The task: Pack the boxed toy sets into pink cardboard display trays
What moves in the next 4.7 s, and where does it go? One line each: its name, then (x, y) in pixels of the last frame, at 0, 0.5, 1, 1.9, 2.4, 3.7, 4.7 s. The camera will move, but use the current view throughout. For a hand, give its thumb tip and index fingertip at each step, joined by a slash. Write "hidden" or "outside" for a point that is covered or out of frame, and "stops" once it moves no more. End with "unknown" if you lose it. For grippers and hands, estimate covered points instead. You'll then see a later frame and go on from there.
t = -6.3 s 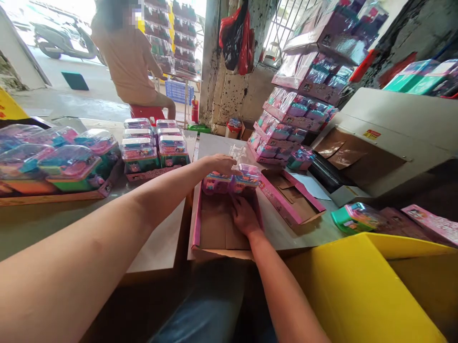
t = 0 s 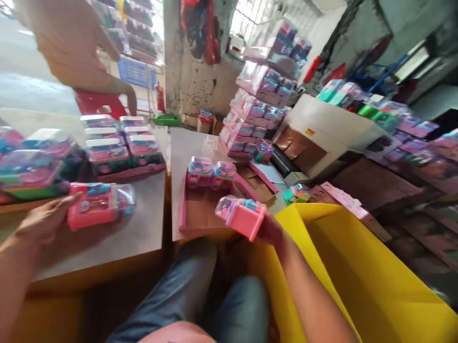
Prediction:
pink toy set with clear lid: hidden (216, 207) (212, 216) (214, 211) (195, 188) (199, 188) hidden

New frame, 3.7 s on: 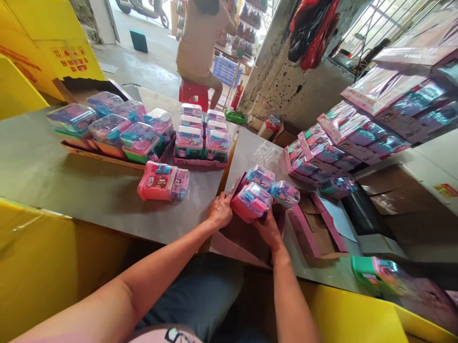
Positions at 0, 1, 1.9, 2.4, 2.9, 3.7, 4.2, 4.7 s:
pink toy set with clear lid: (164, 182) (164, 182) (231, 237) (325, 261) (293, 232) (285, 218) (288, 214) (285, 211)
left hand: (227, 206)/(231, 200) (236, 215)/(232, 196) unknown

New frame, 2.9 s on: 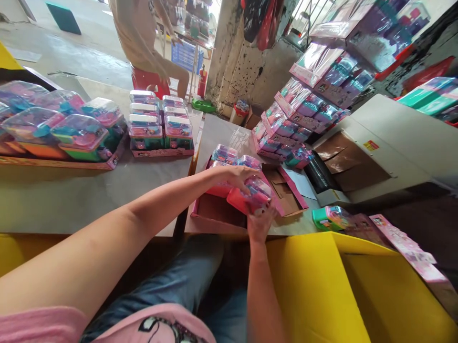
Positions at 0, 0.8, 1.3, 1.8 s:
pink toy set with clear lid: (250, 195) (247, 188) (250, 184) (248, 182)
left hand: (244, 192)/(261, 179) (246, 194)/(256, 178) (235, 187)/(243, 172) (232, 184)/(240, 173)
right hand: (247, 204)/(270, 196) (253, 211)/(257, 204) (232, 205)/(226, 195) (231, 205)/(223, 201)

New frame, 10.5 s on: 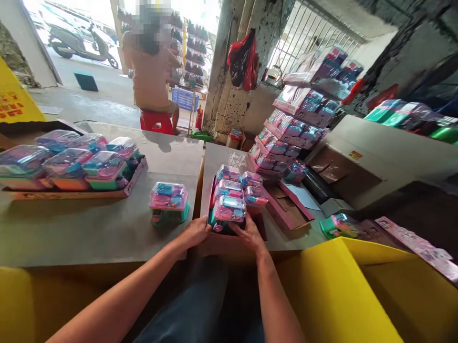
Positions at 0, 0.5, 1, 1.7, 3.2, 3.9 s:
green toy set with clear lid: (169, 203) (169, 203) (170, 203) (285, 224) (259, 216) (258, 214)

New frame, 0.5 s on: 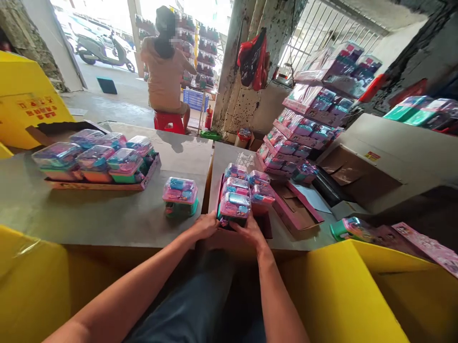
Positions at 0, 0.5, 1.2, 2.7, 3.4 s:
green toy set with clear lid: (180, 196) (182, 198) (291, 223) (265, 214) (265, 212)

